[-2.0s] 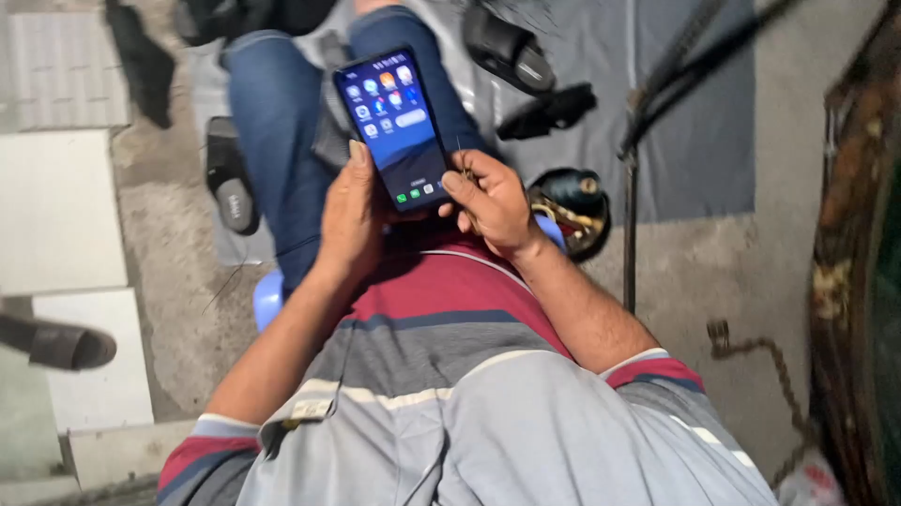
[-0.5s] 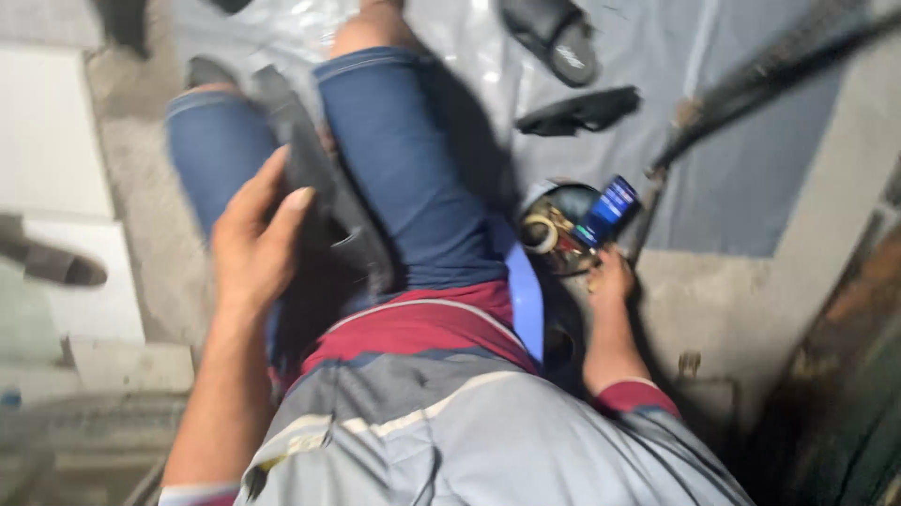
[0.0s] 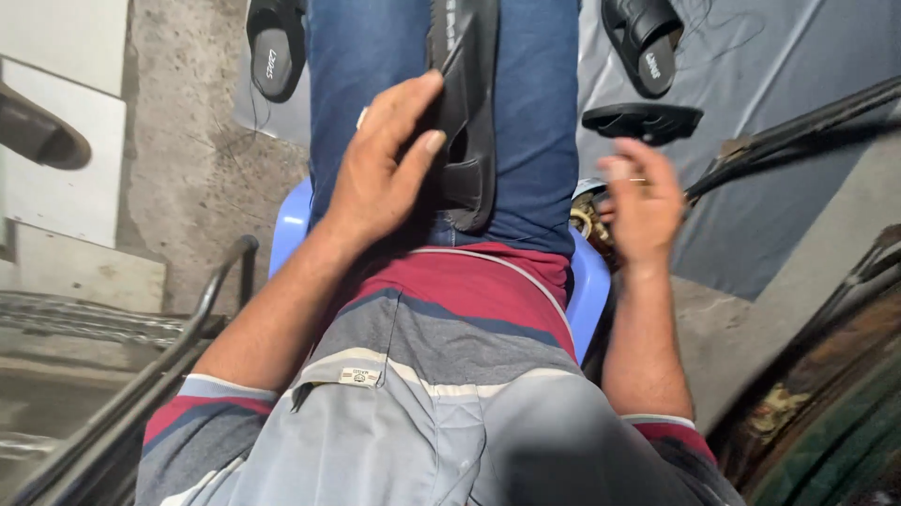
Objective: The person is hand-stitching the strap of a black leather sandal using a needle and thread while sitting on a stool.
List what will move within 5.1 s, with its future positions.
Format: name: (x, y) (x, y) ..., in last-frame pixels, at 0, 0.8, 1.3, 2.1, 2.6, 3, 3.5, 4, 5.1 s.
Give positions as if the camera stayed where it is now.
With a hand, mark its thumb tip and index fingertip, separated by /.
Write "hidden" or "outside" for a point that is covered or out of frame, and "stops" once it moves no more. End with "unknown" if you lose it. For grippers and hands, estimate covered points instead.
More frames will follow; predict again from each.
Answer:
black leather cross-strap sandal: (465, 112) (432, 88) (439, 100) (439, 100) (441, 101) (439, 98) (447, 103) (447, 95) (439, 105)
stitching awl with brass handle: hidden (476, 128) (477, 203) (493, 210) (476, 183) (460, 158) (503, 121) (488, 121) (452, 172)
black stitching thread: hidden hidden (422, 206) (438, 217) hidden hidden hidden hidden hidden
left hand: (436, 134)/(439, 82) (401, 162)/(405, 124) (401, 223)/(410, 220) (372, 248)/(376, 256) (452, 205)/(441, 168) (449, 180)/(442, 167) (436, 145)/(446, 115) (438, 112)/(432, 138) (439, 187)/(442, 178)
right hand: (616, 164)/(622, 144) (433, 129)/(460, 83) (444, 208)/(445, 203) (458, 207)/(459, 213) (502, 183)/(479, 167) (484, 172)/(469, 153) (473, 115)/(484, 78) (455, 118)/(470, 73) (483, 185)/(465, 170)

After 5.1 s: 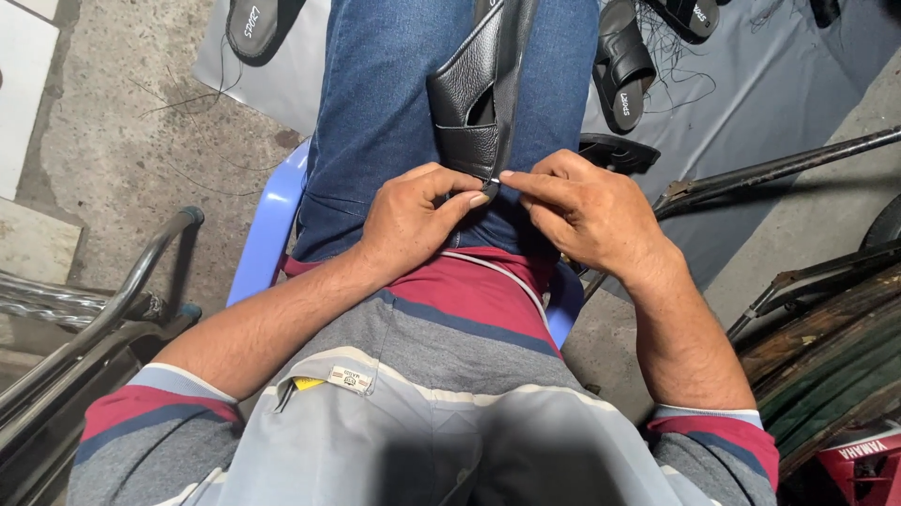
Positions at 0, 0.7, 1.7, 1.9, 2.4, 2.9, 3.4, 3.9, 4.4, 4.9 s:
black stitching thread: hidden hidden hidden hidden hidden hidden hidden (498, 177) (483, 182) (484, 190)
left hand: (478, 195)/(484, 185) (482, 195)/(490, 186) (481, 196)/(490, 187) (480, 196)/(487, 185) (478, 195)/(484, 185) (461, 219)/(466, 187) (478, 207)/(487, 196) (494, 185)/(501, 171) (480, 189)/(464, 162) (475, 192)/(472, 161)
right hand: (529, 200)/(511, 180) (534, 209)/(507, 187) (523, 198)/(502, 183) (518, 199)/(503, 182) (507, 190)/(501, 183) (527, 190)/(520, 183) (529, 189)/(514, 183) (533, 187)/(518, 179) (528, 186)/(518, 177) (527, 195)/(517, 181)

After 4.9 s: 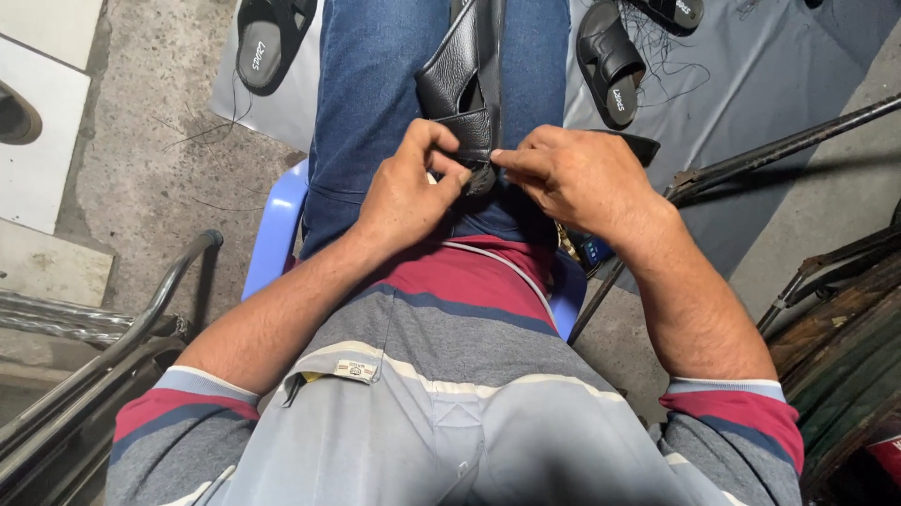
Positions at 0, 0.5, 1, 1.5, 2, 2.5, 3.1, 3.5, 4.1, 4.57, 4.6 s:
stitching awl with brass handle: (483, 159) (485, 159) (488, 159) (491, 158) (565, 183) (530, 172) (502, 176) (483, 172) stops
black stitching thread: (469, 174) hidden hidden hidden (469, 163) (480, 181) (458, 180) (439, 175) (419, 176) (429, 172) (429, 172)
left hand: (460, 177)/(455, 148) (472, 181)/(456, 168) (463, 176)/(445, 165) (482, 170)/(478, 145) (459, 154)/(463, 143) (456, 195)/(456, 165) (451, 201)/(452, 160) (445, 218)/(445, 164) (406, 206)/(412, 172) (422, 188)/(423, 160) (422, 188)/(422, 163)
right hand: (508, 174)/(499, 163) (499, 172)/(506, 162) (501, 166)/(500, 159) (530, 184)/(504, 162) (535, 204)/(539, 141) (496, 179)/(499, 185) (479, 177)/(467, 171) (476, 175)/(464, 167) (464, 175)/(454, 164) stops

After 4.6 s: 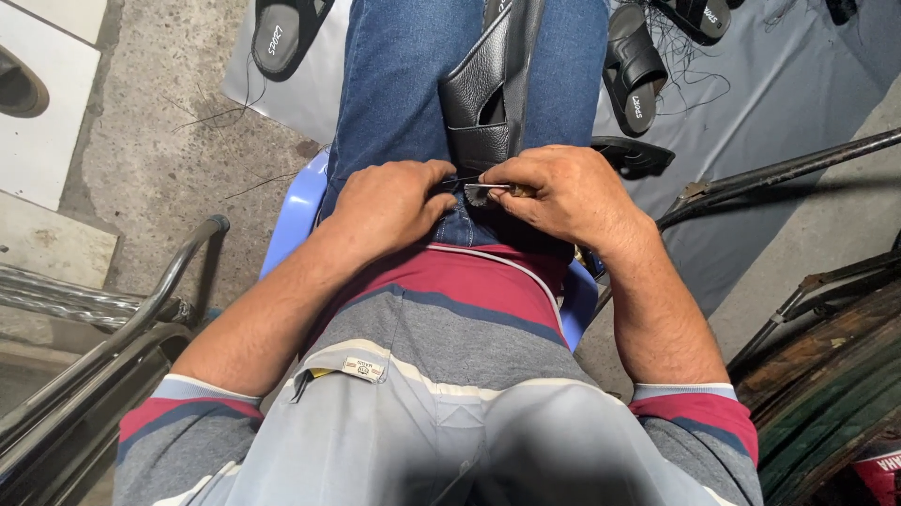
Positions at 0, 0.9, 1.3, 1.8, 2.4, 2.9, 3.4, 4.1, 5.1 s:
black leather cross-strap sandal: (489, 93) (487, 95) (487, 95) (487, 95) (484, 93) (490, 91) (503, 88) stops
stitching awl with brass handle: (512, 188) (558, 153) (562, 168) (566, 185) (558, 189) (576, 193) (524, 183) (514, 184) (511, 179)
black stitching thread: (456, 183) (481, 173) (455, 179) (469, 209) (462, 196) (457, 185) (490, 181) stops
left hand: (448, 198)/(449, 172) (440, 164)/(454, 179) (422, 188)/(428, 150) (463, 213)/(459, 212) (484, 195)/(477, 179) (425, 173)/(430, 190) (490, 163)/(496, 115) (514, 130)/(484, 145) (515, 134)/(487, 150)
right hand: (493, 190)/(484, 177) (522, 163)/(516, 155) (804, 139)/(827, 107) (532, 181)/(529, 172) (523, 186)/(518, 181) (541, 190)/(537, 172) (549, 206)/(531, 179) (550, 211)/(522, 181) (553, 202)/(520, 175)

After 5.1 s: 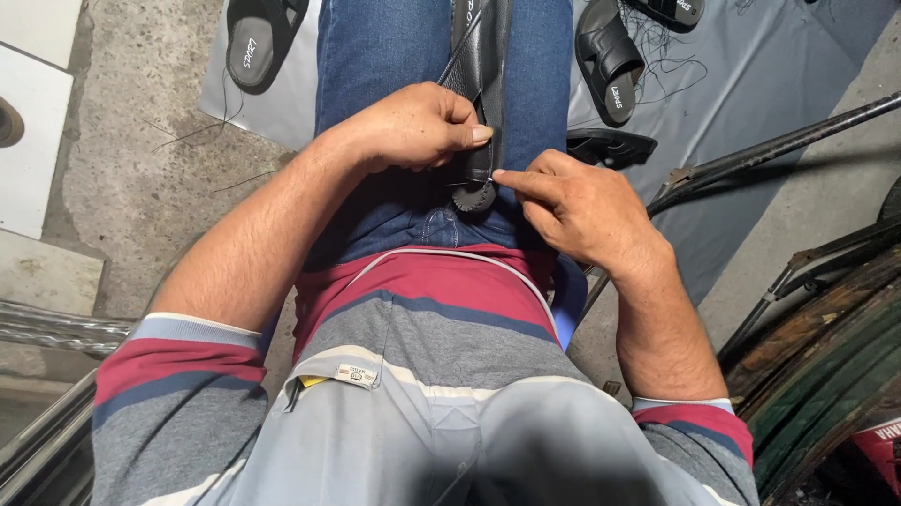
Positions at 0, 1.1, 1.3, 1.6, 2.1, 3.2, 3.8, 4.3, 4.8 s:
stitching awl with brass handle: (490, 179) (508, 171) (511, 169) (510, 171) (510, 169) hidden (567, 192) (533, 204) (532, 193)
black stitching thread: (458, 184) hidden hidden hidden (467, 209) hidden (521, 184) (501, 209) (524, 233)
left hand: (490, 134)/(463, 151) (499, 125)/(494, 142) (461, 193)/(472, 165) (457, 231)/(454, 225) (470, 190)/(451, 172) (472, 190)/(501, 153) (498, 188)/(505, 179) (487, 213)/(495, 205) (470, 220)/(483, 205)
right hand: (532, 198)/(498, 174) (514, 182)/(524, 172) (531, 175)/(525, 167) (525, 174)/(524, 166) (532, 170)/(517, 164) (552, 197)/(525, 190) (535, 208)/(518, 166) (511, 206)/(509, 199) (832, 121)/(825, 83)

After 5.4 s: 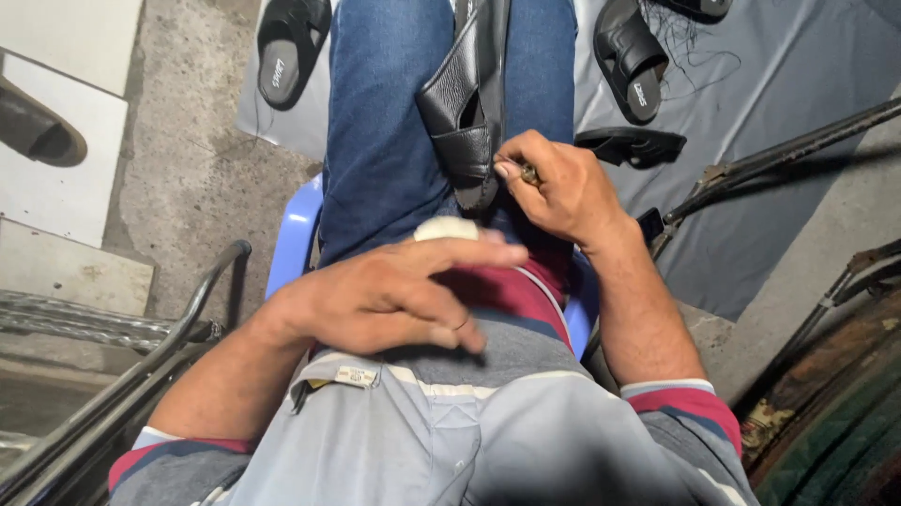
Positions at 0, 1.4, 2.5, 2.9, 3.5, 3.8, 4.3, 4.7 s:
black leather cross-strap sandal: (466, 98) (476, 44) (461, 55) stops
stitching awl with brass handle: (529, 173) (534, 162) (498, 121) (485, 130) (493, 189) (491, 167) (487, 128) (485, 127)
black stitching thread: (487, 197) hidden (488, 137) (488, 137) (454, 172) hidden hidden hidden
left hand: (458, 314)/(477, 323) (474, 132)/(462, 159) (455, 152)/(442, 134) (470, 142)/(473, 148) stops
right hand: (505, 168)/(502, 158) (496, 153)/(508, 157) (529, 148)/(505, 115) (516, 143)/(496, 128) (475, 184)/(463, 177) (514, 158)/(501, 133) (529, 141)/(498, 124) (531, 144)/(497, 124)

